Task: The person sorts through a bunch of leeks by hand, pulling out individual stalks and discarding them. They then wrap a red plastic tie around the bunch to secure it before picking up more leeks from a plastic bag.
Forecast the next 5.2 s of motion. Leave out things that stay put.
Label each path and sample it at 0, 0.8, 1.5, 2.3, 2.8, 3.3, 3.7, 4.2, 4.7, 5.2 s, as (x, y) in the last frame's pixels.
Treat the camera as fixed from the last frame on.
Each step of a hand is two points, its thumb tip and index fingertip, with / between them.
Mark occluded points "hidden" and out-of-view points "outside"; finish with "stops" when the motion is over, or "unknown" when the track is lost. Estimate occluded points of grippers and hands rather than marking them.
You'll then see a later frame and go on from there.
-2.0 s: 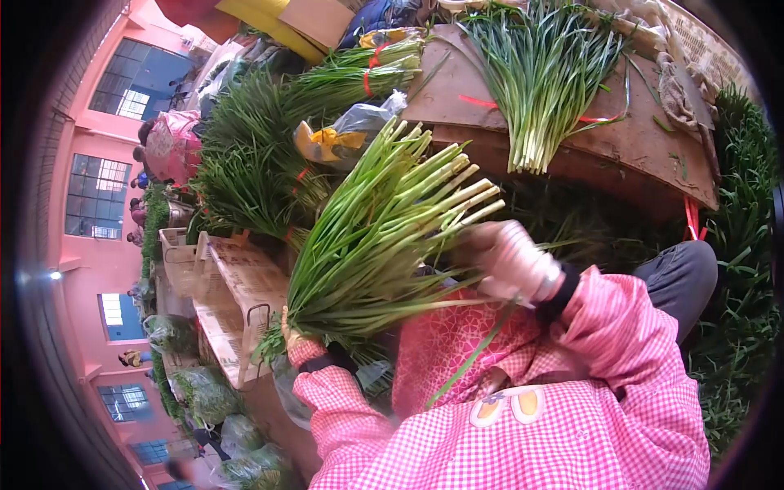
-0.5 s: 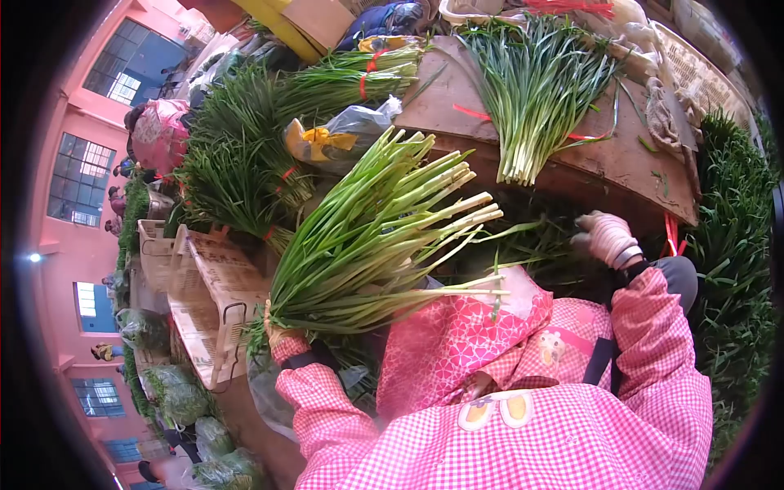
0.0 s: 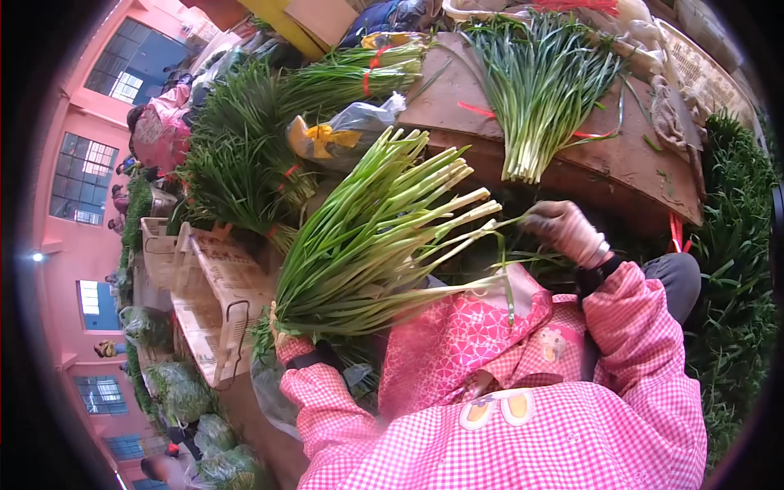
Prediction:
loose bunch of green leeks: (365, 245) (366, 241) (371, 243) (370, 243) (338, 263) (335, 256) (321, 254) (315, 226) (354, 260) (369, 263)
yellowed leek leaf: hidden hidden hidden hidden (391, 306) (407, 249) (571, 157) hidden hidden hidden
left hand: (303, 303)/(299, 293) (296, 299)/(293, 290) (287, 298)/(291, 286) (267, 296)/(275, 282) (213, 292)/(219, 279) (199, 288)/(205, 270) (167, 272)/(173, 249) (127, 245)/(133, 212) (227, 313)/(234, 301) (251, 319)/(259, 305)
right hand: (526, 227)/(524, 232) (553, 240)/(554, 220) (562, 223)/(566, 205) (497, 286)/(490, 265) (452, 344)/(428, 321) (448, 262)/(441, 240) (568, 201)/(560, 194) (546, 233)/(542, 227) (530, 240)/(526, 218) (516, 197)/(504, 199)

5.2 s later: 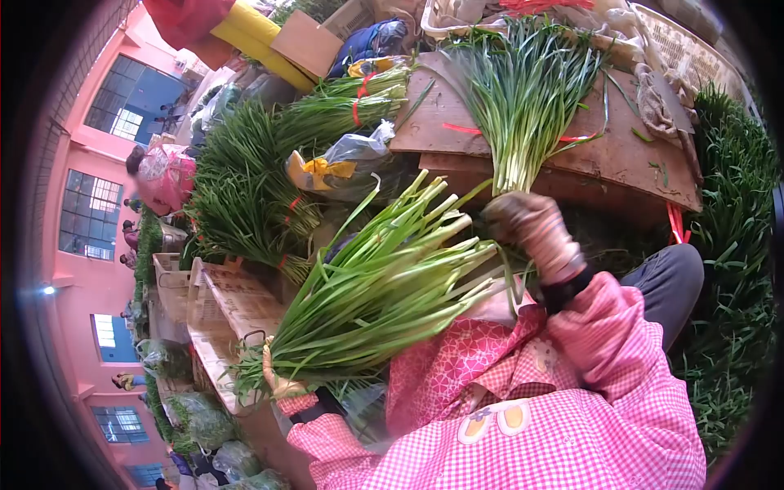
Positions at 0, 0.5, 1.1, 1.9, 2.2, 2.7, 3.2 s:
right hand: (500, 215)/(489, 218) (464, 230)/(441, 235) (588, 228)/(589, 221) (538, 266)/(523, 223) (491, 225)/(479, 224) (456, 255)/(438, 229) (587, 242)/(585, 236)

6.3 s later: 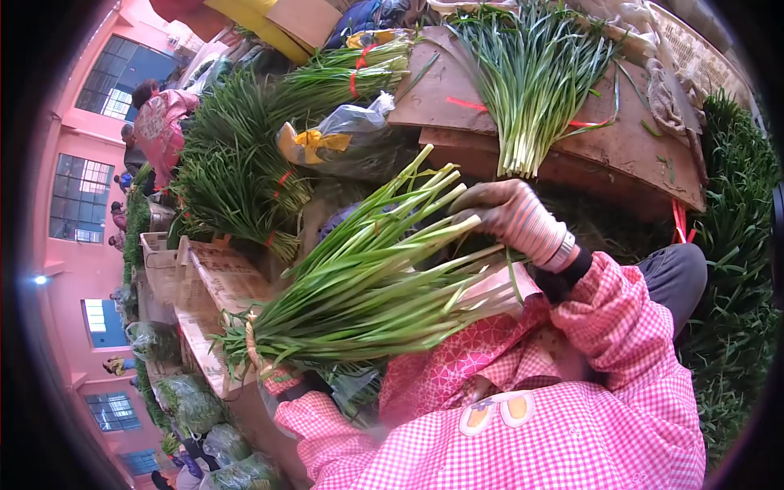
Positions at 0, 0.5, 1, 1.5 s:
loose bunch of green leeks: (361, 279) (367, 281) (363, 269) (360, 257)
right hand: (463, 222)/(457, 214) (581, 230)/(582, 227) (447, 169)/(431, 160) (445, 282)/(429, 260)

